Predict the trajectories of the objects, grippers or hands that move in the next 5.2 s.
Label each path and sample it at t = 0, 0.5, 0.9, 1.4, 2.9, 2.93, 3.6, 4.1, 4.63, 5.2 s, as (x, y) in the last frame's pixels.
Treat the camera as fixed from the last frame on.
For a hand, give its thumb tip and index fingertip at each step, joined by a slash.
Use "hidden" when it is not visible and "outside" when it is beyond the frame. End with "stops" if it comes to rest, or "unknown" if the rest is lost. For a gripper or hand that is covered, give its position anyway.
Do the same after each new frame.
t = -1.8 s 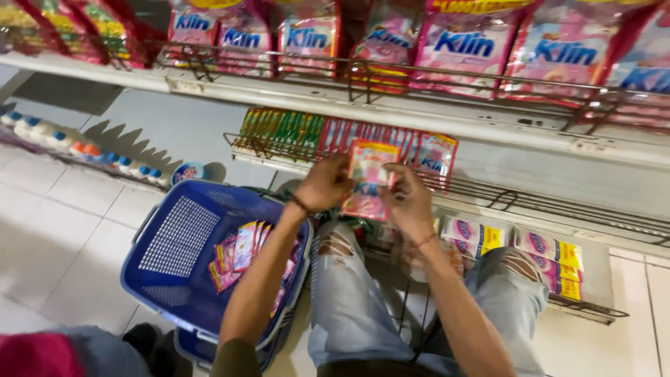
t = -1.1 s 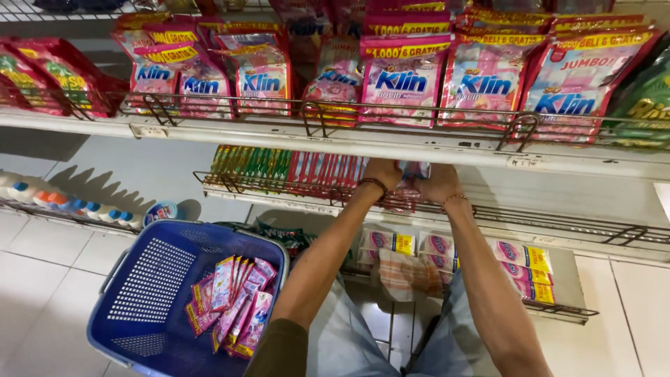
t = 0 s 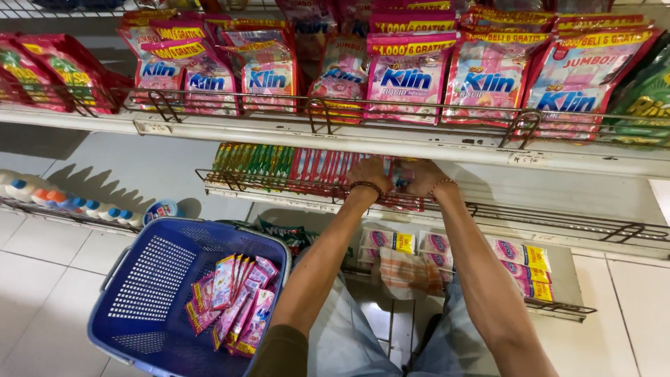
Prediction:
red-pink So Klin detergent sachet: hidden hidden hidden hidden hidden hidden hidden (265, 272) (377, 252) (422, 175)
left hand: (388, 185)/(376, 170) (375, 172)/(368, 161) (372, 166)/(367, 161) (375, 169)/(368, 157) (243, 297)/(230, 292) (243, 297)/(229, 292) (228, 286)/(224, 287) (243, 280)/(243, 275) (361, 262)/(354, 260) (406, 171)/(403, 170)
right hand: (400, 192)/(394, 169) (399, 194)/(397, 166) (396, 193)/(398, 175) (397, 193)/(395, 167) (235, 299)/(220, 287) (236, 299)/(222, 287) (242, 291)/(230, 283) (290, 282)/(295, 256) (388, 259)/(404, 240) (437, 159)/(443, 152)

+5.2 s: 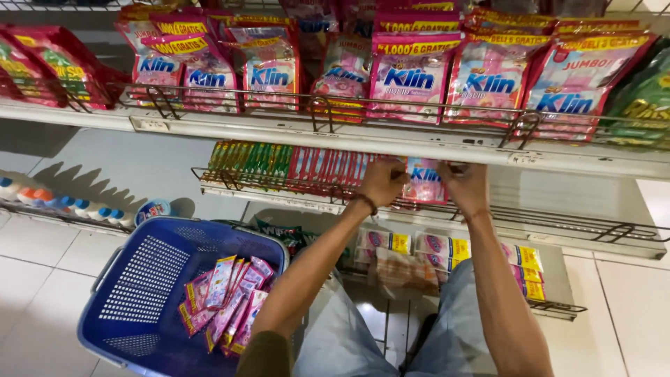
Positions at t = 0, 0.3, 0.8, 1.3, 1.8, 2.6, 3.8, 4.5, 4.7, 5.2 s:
red-pink So Klin detergent sachet: (424, 180) (419, 177) (413, 179) (410, 177) (414, 179) (425, 180) (410, 183) (410, 183) (410, 183) hidden
red-pink So Klin detergent sachet: hidden hidden hidden hidden hidden hidden hidden (337, 239) (366, 229) (432, 176)
left hand: (408, 176)/(405, 175) (405, 174)/(401, 170) (392, 175)/(385, 168) (391, 179)/(385, 170) (391, 175)/(380, 173) (251, 213)/(244, 216) (228, 283)/(224, 280) (323, 246)/(318, 239) (350, 233)/(347, 229) (417, 168)/(413, 166)
right hand: (438, 165)/(444, 158) (417, 171)/(426, 159) (415, 187)/(415, 161) (409, 189)/(406, 164) (413, 188)/(406, 162) (369, 183)/(370, 167) (271, 288)/(263, 281) (330, 265)/(357, 221) (367, 247)/(396, 211) (431, 173)/(446, 155)

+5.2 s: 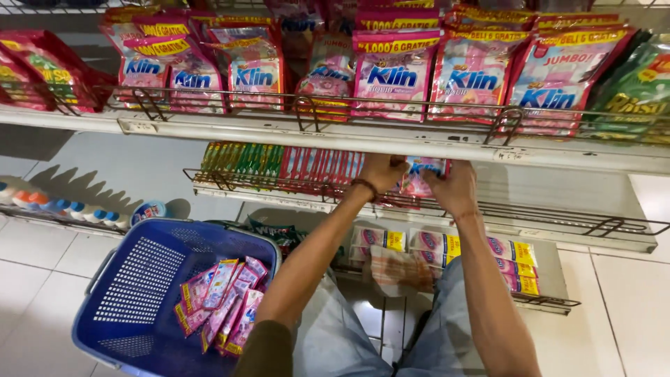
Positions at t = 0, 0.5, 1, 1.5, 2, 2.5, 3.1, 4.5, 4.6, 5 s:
red-pink So Klin detergent sachet: (423, 176) (418, 176) (413, 178) (409, 176) (407, 177) (411, 179) (399, 180) (396, 190) stops
left hand: (409, 167)/(404, 165) (400, 175)/(398, 152) (390, 170)/(385, 167) (389, 174)/(384, 163) (390, 177)/(385, 159) (369, 173)/(358, 160) (283, 195)/(278, 200) (234, 285)/(232, 284) (235, 289)/(234, 285) (243, 272)/(233, 263)
right hand: (422, 173)/(436, 154) (425, 183)/(425, 166) (419, 193)/(415, 159) (401, 191)/(400, 155) (403, 189)/(400, 156) (402, 181)/(404, 156) (389, 174)/(394, 156) (250, 303)/(239, 300) (250, 301)/(239, 297) (247, 300)/(235, 295)

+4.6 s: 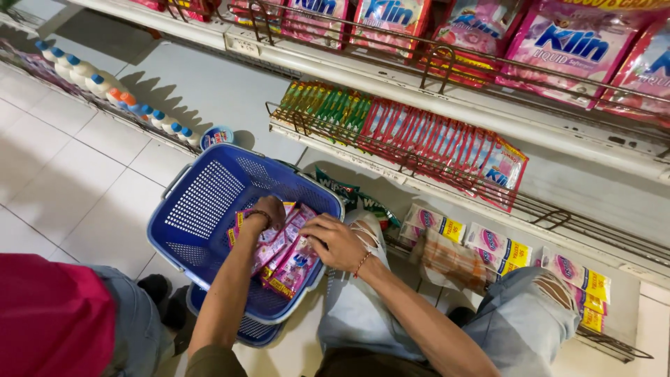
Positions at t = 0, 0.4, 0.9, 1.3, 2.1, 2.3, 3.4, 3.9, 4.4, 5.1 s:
red-pink So Klin detergent sachet: hidden hidden hidden (309, 188) (501, 172) (534, 167) (502, 159) stops
left hand: (280, 222)/(279, 219) (291, 209)/(282, 197) (274, 212)/(272, 205) (291, 186)/(289, 180) (474, 173)/(474, 162) (509, 154)/(515, 143) (477, 146)/(471, 133) (465, 146)/(461, 134) (465, 143)/(460, 130) (461, 148)/(456, 139)
right hand: (313, 241)/(302, 234) (311, 239)/(300, 232) (322, 238)/(311, 230) (361, 218)/(355, 201) (502, 196)/(541, 167) (534, 170)/(571, 146) (493, 175)/(502, 142) (483, 173)/(491, 141) (480, 175)/(493, 157) (486, 173)/(492, 138)

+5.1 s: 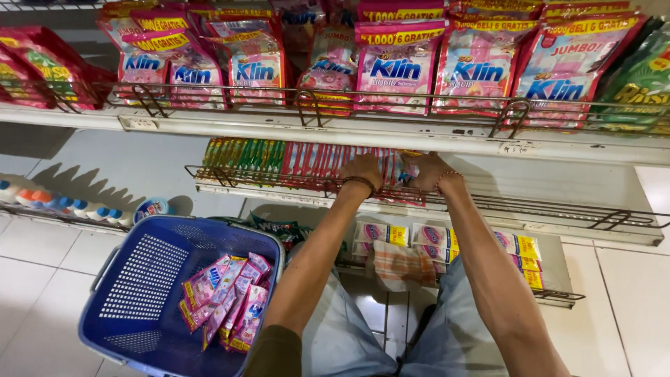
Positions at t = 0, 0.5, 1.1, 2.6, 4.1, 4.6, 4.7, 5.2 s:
magenta So Klin sachet with yellow top: hidden hidden hidden hidden (335, 236) (405, 227) (426, 206) (441, 169)
left hand: (374, 173)/(369, 166) (374, 184)/(371, 172) (359, 172)/(353, 167) (214, 305)/(205, 273) (322, 238)/(320, 231) (395, 228)/(392, 208) (406, 213)/(395, 206) (422, 154)/(417, 149)
right hand: (406, 188)/(404, 155) (400, 192)/(401, 157) (407, 180)/(408, 159) (229, 308)/(224, 295) (358, 253)/(361, 248) (414, 251)/(416, 251) (434, 234)/(436, 228) (456, 169)/(464, 169)

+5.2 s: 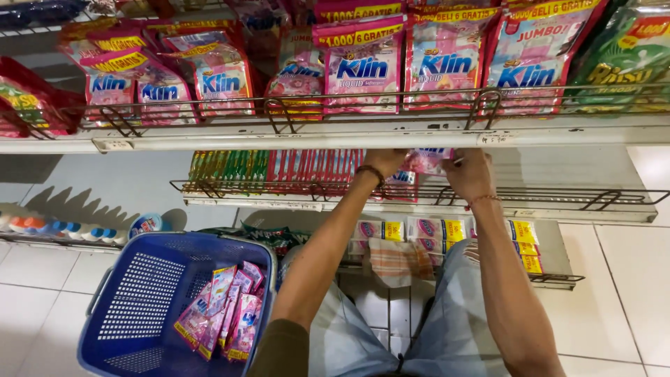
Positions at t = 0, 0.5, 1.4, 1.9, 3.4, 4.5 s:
magenta So Klin sachet with yellow top: (428, 160) (414, 177) (404, 182) (404, 182) (404, 182) (466, 175)
red-pink So Klin detergent sachet: hidden hidden hidden hidden (353, 227) (348, 182)
left hand: (410, 146)/(405, 142) (394, 175)/(391, 170) (247, 219)/(246, 214) (238, 300)/(228, 289) (334, 233)/(343, 213) (331, 180)/(336, 163)
right hand: (444, 159)/(451, 158) (433, 183)/(429, 156) (432, 174)/(439, 154) (397, 247)/(397, 232) (403, 220)/(402, 213) (465, 143)/(473, 139)

